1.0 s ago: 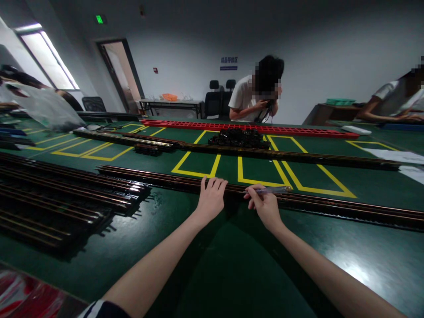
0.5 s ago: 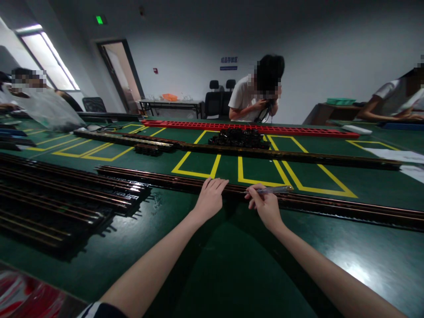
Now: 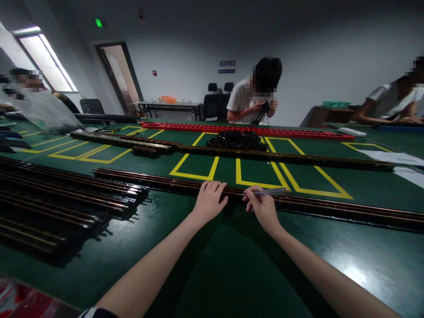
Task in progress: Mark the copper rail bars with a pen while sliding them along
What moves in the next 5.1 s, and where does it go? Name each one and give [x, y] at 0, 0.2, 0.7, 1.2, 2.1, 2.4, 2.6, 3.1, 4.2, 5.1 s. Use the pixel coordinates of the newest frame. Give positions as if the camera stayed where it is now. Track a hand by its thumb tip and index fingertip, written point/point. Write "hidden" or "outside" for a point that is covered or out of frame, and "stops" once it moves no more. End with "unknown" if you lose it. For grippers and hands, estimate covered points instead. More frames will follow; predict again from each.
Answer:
long black rail with copper bars: [246, 194] [246, 194] [244, 194] [243, 194] [244, 191] [243, 191] [237, 191] [233, 191] [229, 192] [225, 191]
left hand: [227, 195]/[226, 185] [227, 195]/[226, 185] [225, 195]/[225, 187] [226, 195]/[226, 187] [223, 192]/[223, 186] [223, 191]/[222, 186] [222, 191]/[222, 186] [217, 191]/[226, 185] [227, 194]/[226, 185] [223, 192]/[226, 185]

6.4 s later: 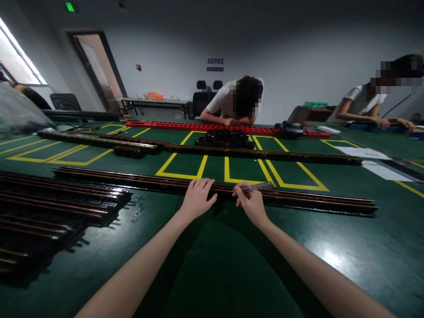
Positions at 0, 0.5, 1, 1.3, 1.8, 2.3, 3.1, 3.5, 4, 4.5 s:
long black rail with copper bars: [207, 189] [208, 189] [208, 189] [204, 189] [197, 189] [195, 188] stops
left hand: [216, 193]/[215, 182] [218, 192]/[212, 183] [217, 192]/[213, 184] [214, 190]/[211, 184] [208, 190]/[212, 183] [205, 190]/[214, 183] [203, 190]/[214, 183] [215, 192]/[216, 182] stops

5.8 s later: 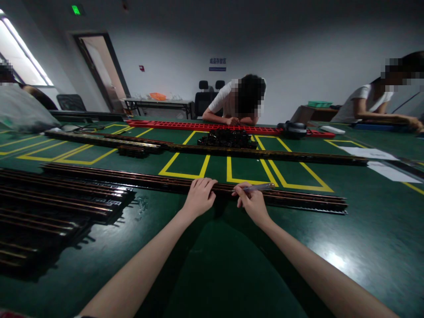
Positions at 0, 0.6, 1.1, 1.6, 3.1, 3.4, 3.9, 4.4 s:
long black rail with copper bars: [187, 185] [187, 185] [183, 185] [177, 185] [173, 184] [173, 184] [167, 184] [165, 184]

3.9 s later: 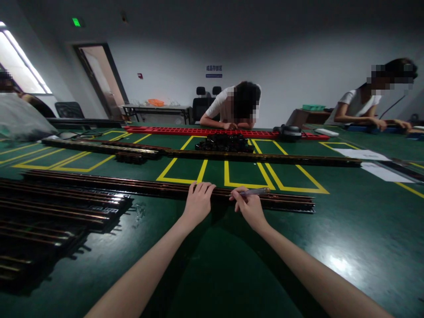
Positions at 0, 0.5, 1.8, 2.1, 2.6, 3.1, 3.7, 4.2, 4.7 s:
long black rail with copper bars: [164, 190] [162, 190] [162, 190] [159, 189] [156, 189] [154, 189] [152, 188] stops

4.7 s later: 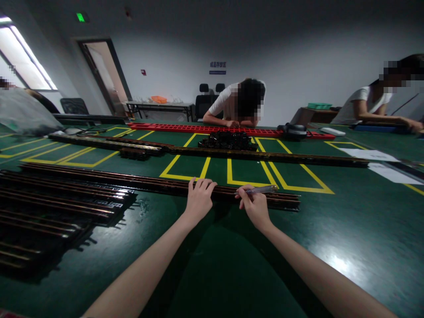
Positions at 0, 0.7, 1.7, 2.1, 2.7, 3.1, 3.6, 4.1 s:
long black rail with copper bars: [154, 185] [155, 185] [156, 184] [155, 185] [147, 184] [147, 183] [146, 183] [143, 183]
left hand: [207, 191]/[217, 185] [215, 194]/[217, 185] [216, 192]/[215, 186] [214, 192]/[217, 185] [206, 192]/[216, 185] [214, 195]/[218, 185] stops

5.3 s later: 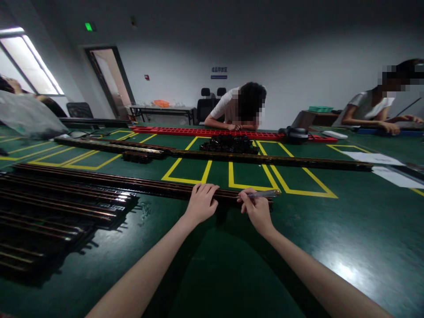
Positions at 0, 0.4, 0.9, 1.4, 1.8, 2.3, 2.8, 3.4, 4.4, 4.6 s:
long black rail with copper bars: [138, 185] [138, 186] [139, 185] [135, 185] [133, 184] [133, 185] [132, 185] [131, 185] [126, 184] [126, 184]

